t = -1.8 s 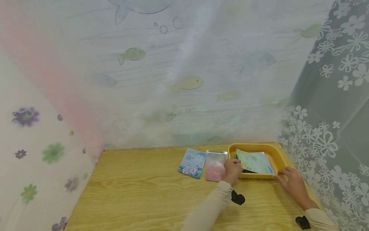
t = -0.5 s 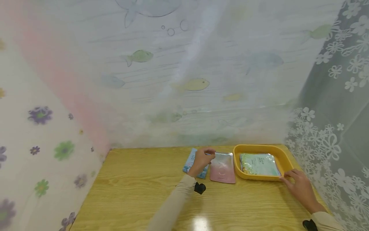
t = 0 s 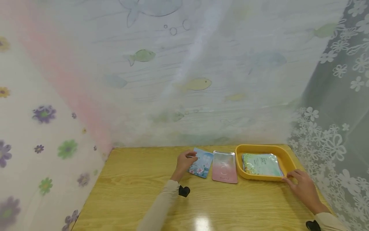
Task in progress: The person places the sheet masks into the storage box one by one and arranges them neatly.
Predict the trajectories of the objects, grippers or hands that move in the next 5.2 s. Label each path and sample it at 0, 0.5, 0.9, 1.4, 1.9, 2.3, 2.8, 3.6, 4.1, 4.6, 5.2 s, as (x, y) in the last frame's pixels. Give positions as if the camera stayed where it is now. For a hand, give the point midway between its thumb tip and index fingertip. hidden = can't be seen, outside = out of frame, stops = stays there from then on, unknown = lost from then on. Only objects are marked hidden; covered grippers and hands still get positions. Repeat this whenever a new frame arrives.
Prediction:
blue floral sheet mask packet: (201, 163) (201, 163) (201, 163) (200, 163) (201, 164) (198, 163) (196, 164) (195, 163) (197, 161) (204, 156) (219, 154)
left hand: (196, 155) (185, 163) (188, 166) (188, 168) (188, 167) (187, 166) (184, 167) (183, 166) (185, 162) (191, 157) (203, 154)

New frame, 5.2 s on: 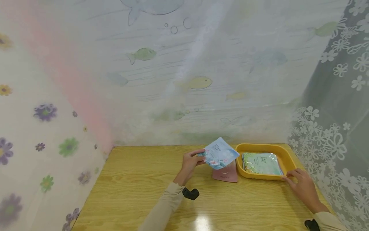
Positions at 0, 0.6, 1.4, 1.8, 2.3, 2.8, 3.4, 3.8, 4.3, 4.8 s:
blue floral sheet mask packet: (219, 153) (236, 156) (251, 157) (260, 159) (263, 165) stops
left hand: (203, 153) (218, 153) (235, 153) (244, 153) (249, 157) (247, 156) (247, 155) (237, 153) (223, 161) (216, 168)

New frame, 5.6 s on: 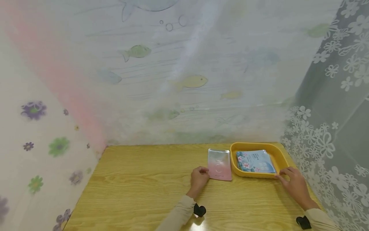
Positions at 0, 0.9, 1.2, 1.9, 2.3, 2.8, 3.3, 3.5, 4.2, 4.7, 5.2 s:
pink and silver sheet mask packet: (220, 165) (219, 164) (218, 165) (217, 166) (214, 166) (213, 161) (214, 159) (212, 156) (221, 152) (232, 151) (245, 153)
left hand: (207, 174) (209, 171) (208, 171) (202, 168) (199, 164) (198, 160) (199, 158) (197, 156) (205, 152) (216, 149) (230, 147)

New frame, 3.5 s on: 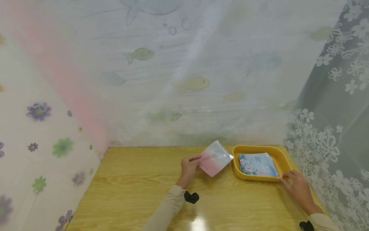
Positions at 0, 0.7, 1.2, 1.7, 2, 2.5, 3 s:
pink and silver sheet mask packet: (215, 158) (224, 155) (235, 154) (248, 156) (251, 161) (253, 163) (255, 162)
left hand: (199, 159) (207, 154) (218, 151) (233, 150) (238, 153) (239, 155) (241, 154)

